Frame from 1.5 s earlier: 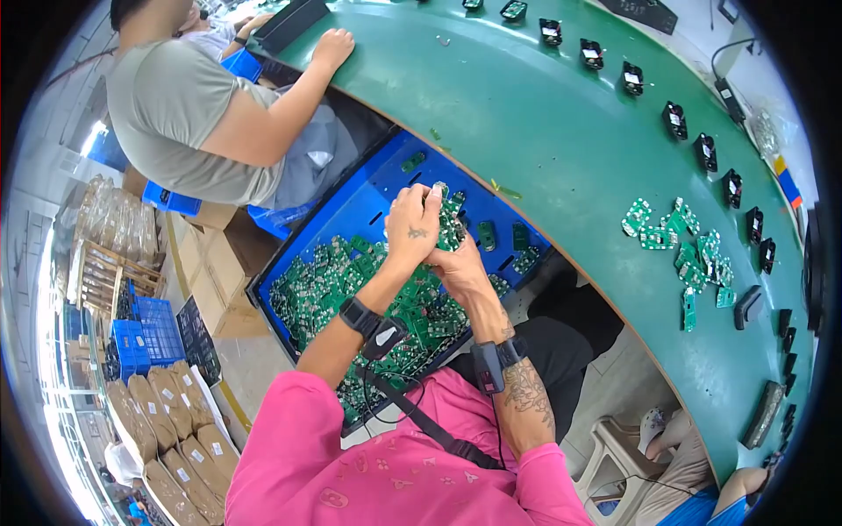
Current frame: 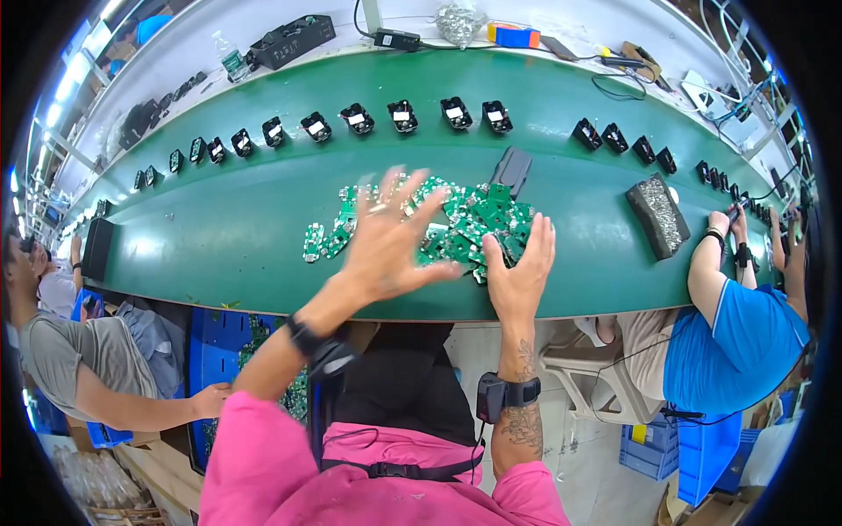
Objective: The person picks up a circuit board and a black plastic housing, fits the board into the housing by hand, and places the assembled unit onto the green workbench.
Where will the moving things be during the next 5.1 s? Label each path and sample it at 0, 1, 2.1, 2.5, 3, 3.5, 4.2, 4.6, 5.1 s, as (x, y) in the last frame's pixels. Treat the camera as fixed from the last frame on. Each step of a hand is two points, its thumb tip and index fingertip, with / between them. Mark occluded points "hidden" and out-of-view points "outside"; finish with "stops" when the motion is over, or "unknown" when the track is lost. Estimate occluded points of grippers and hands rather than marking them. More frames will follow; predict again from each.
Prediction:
bunch of green circuit boards: (471, 226) (460, 215) (452, 223) stops
black plastic housing: (242, 142) (242, 142) (310, 267) (330, 253) (330, 253) (330, 253) (330, 253) (344, 251) (334, 269)
green circuit board: hidden hidden hidden (401, 200) (370, 285) (384, 259) (374, 263) (372, 260) (355, 274)
left hand: (456, 270)/(437, 191) (440, 273)/(419, 182) (337, 287)/(312, 244) (362, 284)/(328, 239) (348, 301)/(361, 300) (343, 286)/(344, 270) (335, 290)/(337, 280) (354, 274)/(347, 229) (347, 287)/(353, 249)
right hand: (489, 240)/(541, 217) (494, 237)/(526, 209) (423, 189)/(428, 170) (400, 202)/(411, 197) (383, 287)/(384, 290) (405, 252)/(399, 257) (395, 258)/(389, 265) (384, 260)/(383, 265) (373, 275)/(377, 281)

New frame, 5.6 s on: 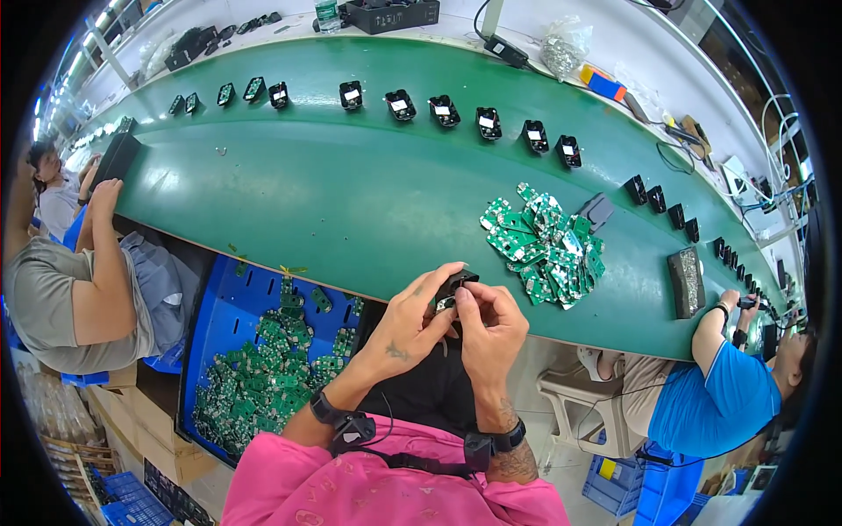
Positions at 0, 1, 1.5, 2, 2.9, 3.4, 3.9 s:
black plastic housing: (455, 288) (471, 314) (466, 317) (464, 329) (465, 344) (460, 349) (460, 332)
green circuit board: (449, 300) (462, 327) (468, 326) (466, 343) (467, 356) (463, 362) (463, 337)
left hand: (451, 316)/(457, 268) (468, 337)/(472, 284) (464, 344)/(467, 292) (453, 357)/(473, 305) (455, 374)/(469, 312) (448, 378)/(474, 321) (460, 357)/(462, 306)
right hand: (460, 293)/(464, 287) (474, 317)/(473, 315) (484, 338)/(481, 339) (476, 357)/(478, 356) (478, 370)/(482, 370) (470, 372)/(475, 373) (480, 348)/(481, 341)

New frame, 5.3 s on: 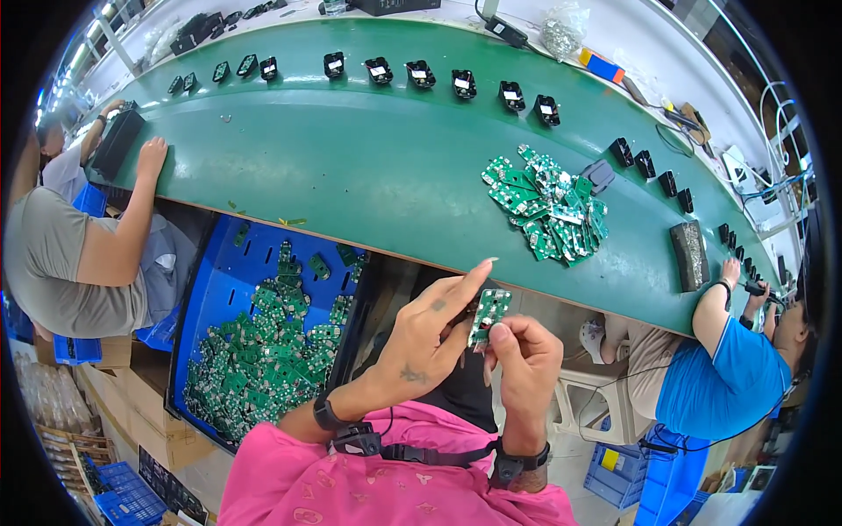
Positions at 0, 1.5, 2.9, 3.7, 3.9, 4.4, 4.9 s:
black plastic housing: (482, 305) (492, 287) (399, 126) (399, 117) (318, 79) (283, 65) (286, 59)
green circuit board: (489, 317) (489, 286) (399, 124) (399, 117) (318, 79) (283, 64) (287, 58)
black plastic housing: (334, 64) (334, 64) (334, 64) (334, 64) (334, 64) (334, 64) (310, 44)
left hand: (466, 314)/(486, 260) (466, 286)/(469, 257) (414, 186)/(429, 181) (410, 192)/(417, 139) (324, 109)/(314, 77) (279, 84)/(278, 51) (298, 85)/(288, 62)
right hand: (497, 325)/(488, 332) (487, 289)/(487, 268) (434, 194)/(428, 198) (437, 207)/(451, 182) (438, 234)/(445, 218) (429, 232)/(435, 223) (540, 203)/(546, 185)

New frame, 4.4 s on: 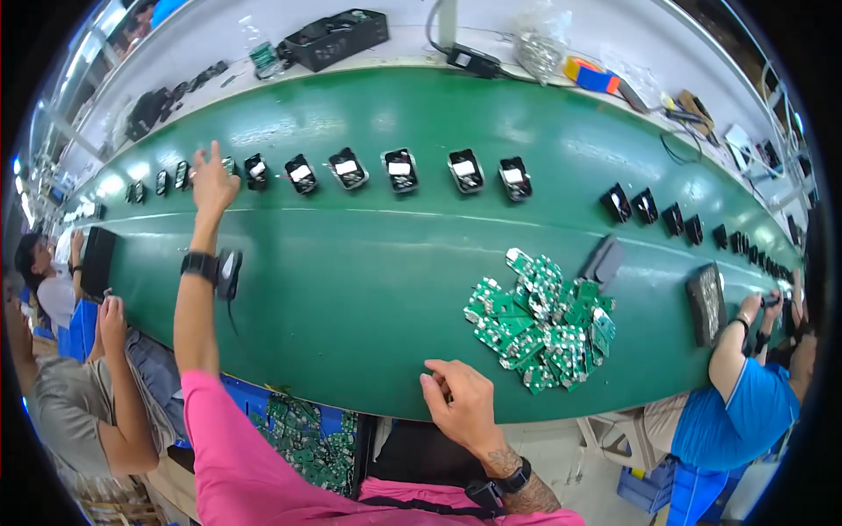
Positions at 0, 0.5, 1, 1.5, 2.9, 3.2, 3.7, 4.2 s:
black plastic housing: (229, 167) (218, 189) (191, 262) stops
green circuit board: (229, 166) (218, 188) (190, 261) stops
black plastic housing: (255, 171) (233, 174) (453, 372) (461, 369) (462, 371) (465, 393) (463, 407) (473, 411)
green circuit board: hidden hidden (557, 302) (480, 408) (460, 378) (458, 400) (469, 424) (472, 425)
left hand: (235, 181)/(223, 143) (252, 186)/(235, 159) (455, 390)/(448, 338) (467, 412)/(470, 393) (456, 391)/(457, 351) (461, 409)/(457, 368) (456, 435)/(449, 401) (461, 437)/(477, 411)
right hand: (427, 375)/(431, 365) (545, 323)/(551, 301) (567, 310)/(569, 301) (487, 419)/(484, 410) (486, 376)/(491, 367) (472, 405)/(469, 399) (480, 434)/(481, 437) (487, 433)/(485, 429)

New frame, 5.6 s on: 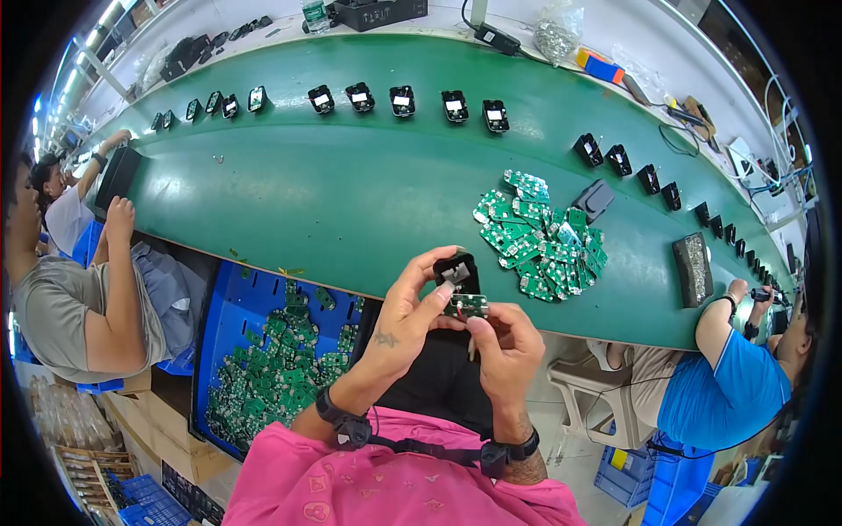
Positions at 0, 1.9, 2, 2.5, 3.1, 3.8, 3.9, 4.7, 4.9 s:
black plastic housing: (457, 276) (495, 313) (495, 311) (491, 306) (504, 316) (506, 314) (503, 315) (503, 301) (495, 291)
green circuit board: (468, 306) (494, 313) (494, 311) (490, 306) (503, 316) (505, 314) (503, 315) (501, 301) (495, 291)
left hand: (447, 286)/(454, 254) (473, 318)/(484, 276) (473, 315)/(480, 273) (471, 302)/(475, 261) (481, 315)/(490, 275) (483, 307)/(487, 273) (486, 305)/(489, 273) (485, 296)/(491, 248) (484, 278)/(484, 246)
right hand: (474, 319)/(482, 320) (497, 311)/(508, 281) (496, 308)/(504, 281) (497, 307)/(495, 279) (504, 305)/(513, 273) (504, 309)/(509, 276) (506, 308)/(510, 278) (508, 288)/(497, 277) (518, 276)/(497, 288)

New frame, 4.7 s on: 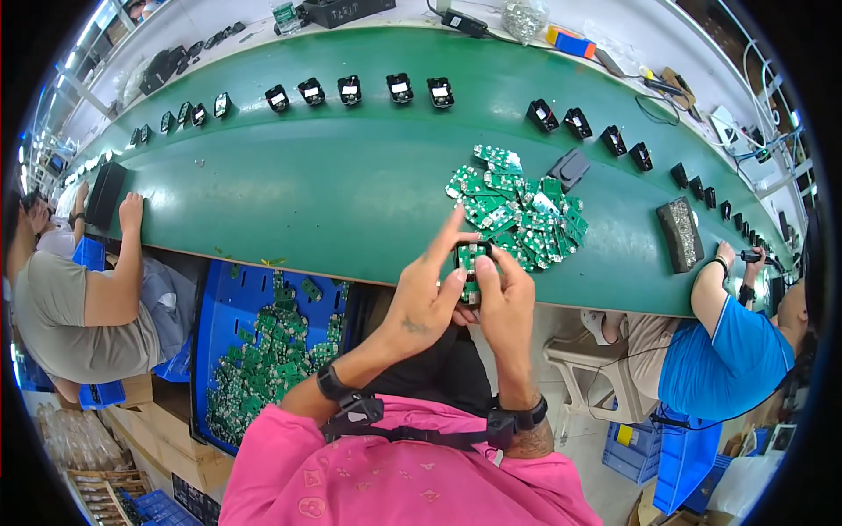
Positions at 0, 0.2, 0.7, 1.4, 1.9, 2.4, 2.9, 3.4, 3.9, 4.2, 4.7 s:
black plastic housing: (472, 270) (464, 260) (440, 243) (246, 104) stops
green circuit board: (471, 270) (464, 260) (440, 243) (246, 103) stops
black plastic housing: (311, 92) (311, 92) (311, 92) (311, 92) (294, 92) (418, 234) (421, 220) (421, 220) (426, 226) (432, 232) (433, 252)
green circuit board: hidden hidden hidden hidden hidden (495, 171) (414, 242) (415, 226) (437, 246) (436, 244) (435, 259)
left hand: (458, 269)/(461, 221) (456, 251)/(456, 222) (457, 276)/(456, 217) (255, 118)/(236, 100) (299, 114)/(287, 92) (416, 266)/(418, 206) (395, 246)/(405, 254) (390, 229)/(400, 237) (423, 249)/(423, 211) (430, 255)/(432, 220) (437, 265)/(446, 222)
right hand: (483, 260)/(472, 251) (491, 247)/(472, 261) (470, 241)/(463, 235) (422, 260)/(428, 251) (424, 255)/(429, 250) (491, 173)/(500, 162) (434, 256)/(428, 228) (432, 219)/(433, 225) (452, 241)/(459, 241) (455, 243)/(457, 246) (440, 257)/(441, 252)

